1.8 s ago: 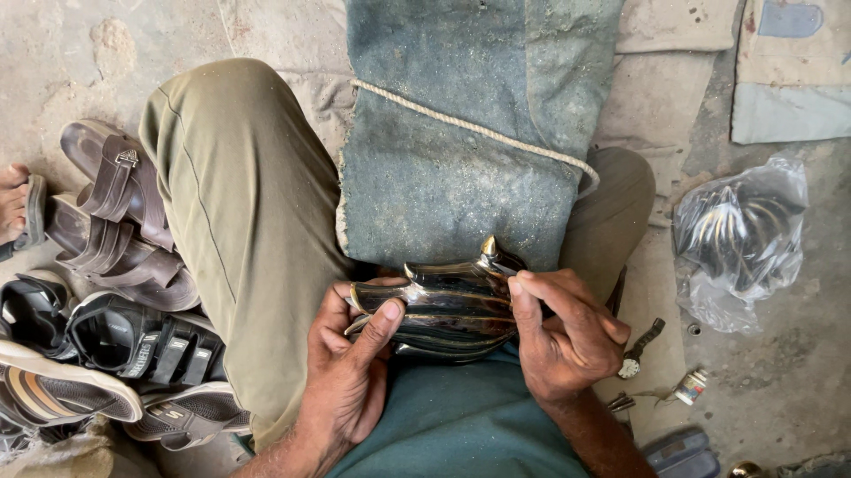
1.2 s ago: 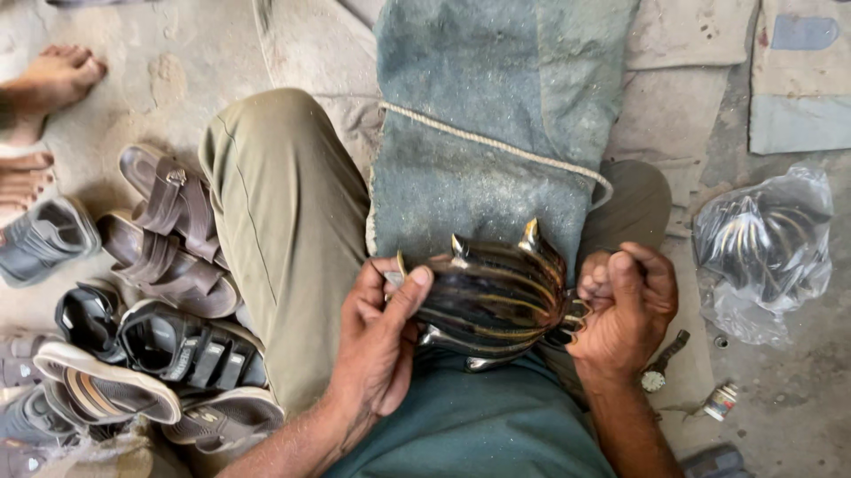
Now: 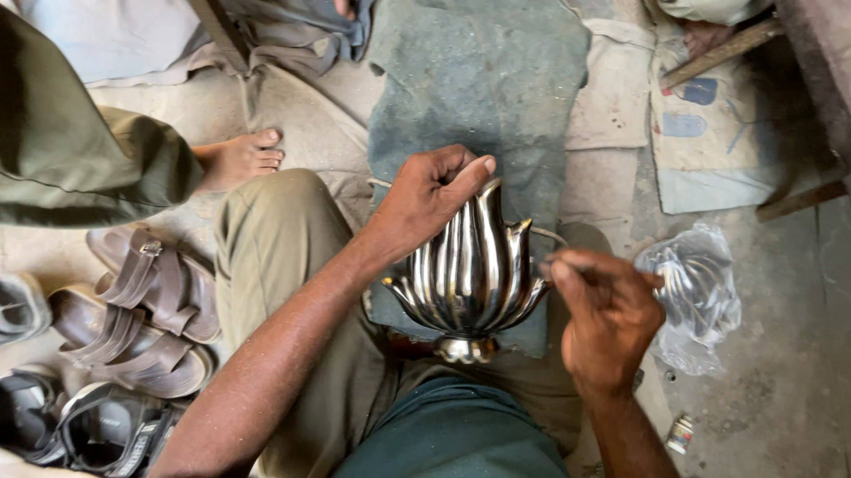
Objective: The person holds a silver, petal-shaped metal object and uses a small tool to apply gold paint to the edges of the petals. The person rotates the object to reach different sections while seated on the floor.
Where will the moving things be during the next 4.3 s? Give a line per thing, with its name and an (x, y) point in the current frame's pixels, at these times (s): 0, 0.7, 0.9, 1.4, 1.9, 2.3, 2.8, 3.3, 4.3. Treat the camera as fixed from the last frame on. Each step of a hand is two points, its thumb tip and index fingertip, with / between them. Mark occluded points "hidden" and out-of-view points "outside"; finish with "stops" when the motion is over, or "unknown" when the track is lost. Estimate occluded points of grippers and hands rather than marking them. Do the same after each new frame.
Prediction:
shiny petal-shaped metal ornament: (468, 272) (488, 317) (485, 317) (487, 319) (488, 319) (488, 319) (487, 318) (482, 321) (489, 320)
small pointed tool with wooden handle: (596, 275) (555, 269) (548, 263) (542, 258) (540, 251) (537, 255) (535, 259) (526, 259) (544, 257)
left hand: (488, 161)/(471, 190) (457, 233)/(453, 222) (444, 236)/(448, 224) (450, 243)/(459, 243) (450, 242)/(460, 244) (449, 238)/(458, 240) (449, 237)/(449, 230) stops
right hand: (562, 274)/(575, 260) (521, 266)/(530, 248) (506, 260)/(514, 243) (501, 249)/(508, 233) (499, 245)/(505, 228) (498, 252)/(502, 234) (496, 261)/(501, 241) (493, 256)/(498, 244) (503, 253)/(509, 235)

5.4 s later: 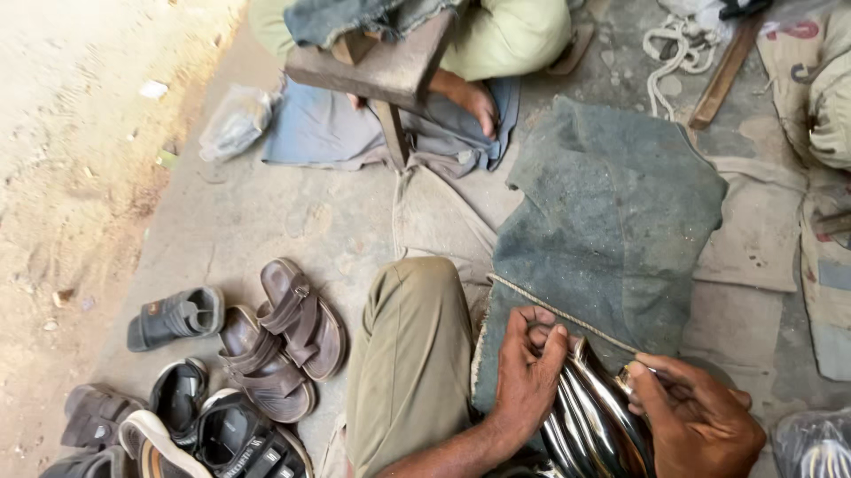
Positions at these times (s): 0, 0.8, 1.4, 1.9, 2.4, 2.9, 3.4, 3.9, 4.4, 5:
shiny petal-shaped metal ornament: (594, 418) (595, 407) (608, 427) (607, 422) (621, 426) (618, 425) (620, 423) (618, 421) (615, 421) (613, 415)
small pointed tool with wooden handle: (678, 382) (729, 359) (695, 381) (702, 379) (710, 426) (706, 418) (700, 414) (698, 407) (695, 402) (688, 413)
left hand: (561, 328)/(555, 319) (515, 444)/(524, 410) (541, 424)/(528, 412) (623, 331)/(636, 321) (624, 333)/(630, 302) (618, 329)/(627, 299) (619, 328)/(626, 294) (615, 327)/(620, 292) (614, 328)/(617, 291) (609, 323)/(607, 284)
right hand: (637, 364)/(647, 348) (737, 361)/(743, 347) (677, 378)/(690, 365) (673, 369)/(692, 366) (664, 414)/(688, 404) (662, 409)/(682, 395) (656, 400)/(671, 388) (650, 391)/(663, 377) (647, 386)/(662, 373) (645, 402)/(655, 391)

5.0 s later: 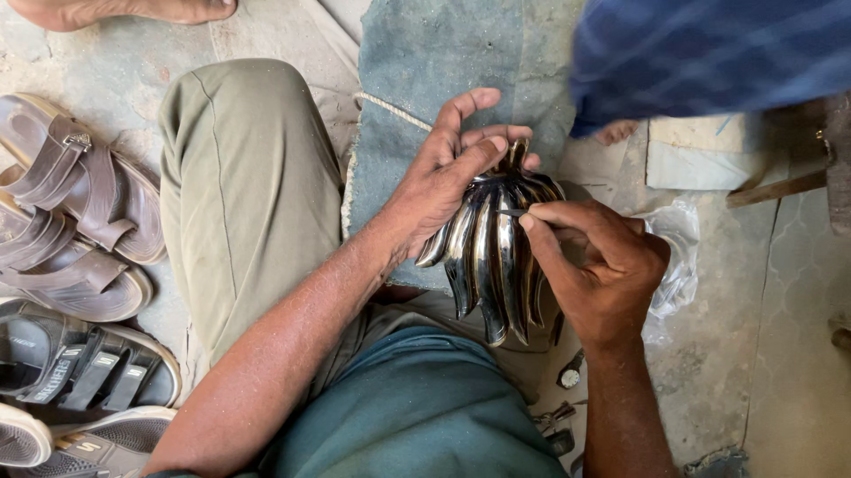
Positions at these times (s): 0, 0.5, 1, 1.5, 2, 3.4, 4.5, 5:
shiny petal-shaped metal ornament: (495, 239) (491, 238) (491, 240) (492, 239) (491, 235) (489, 234) (517, 246) (517, 246)
small pointed tool with wooden handle: (569, 220) (565, 235) (563, 253) (559, 274) (561, 292) (562, 333) (592, 217) (591, 209)
left hand: (496, 137)/(494, 95) (494, 137)/(490, 95) (489, 139)/(485, 96) (487, 138)/(479, 94) (487, 138)/(475, 92) (485, 139)/(472, 89) (511, 141)/(501, 93) unknown
right hand: (529, 218)/(540, 203) (526, 236)/(537, 224) (525, 254)/(534, 244) (522, 272)/(535, 262) (523, 287)/(535, 281) (524, 330)/(534, 326) (542, 205)/(555, 190) (541, 194)/(555, 179)

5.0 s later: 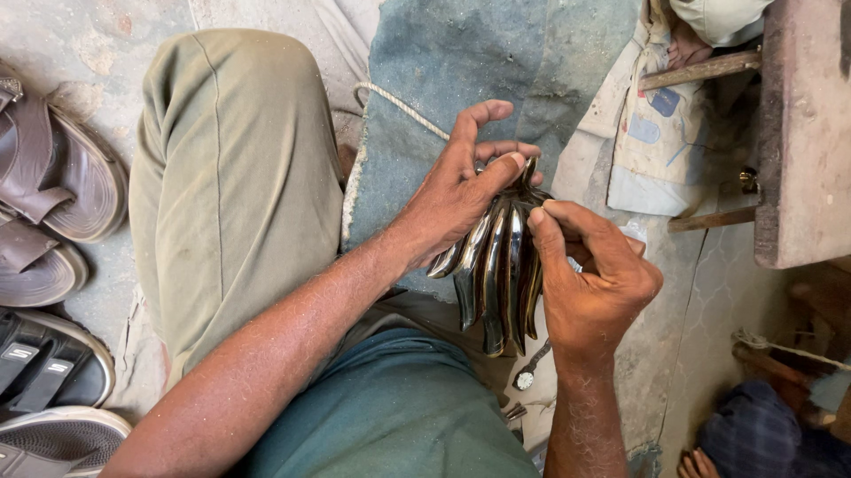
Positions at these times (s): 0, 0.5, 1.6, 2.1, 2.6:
small pointed tool with wooden handle: (582, 231) (577, 245) (599, 252) (595, 256) (604, 267)
right hand: (537, 212)/(552, 199) (531, 232)/(544, 224) (555, 237)/(571, 228) (550, 245)/(568, 233) (561, 261)/(582, 244)

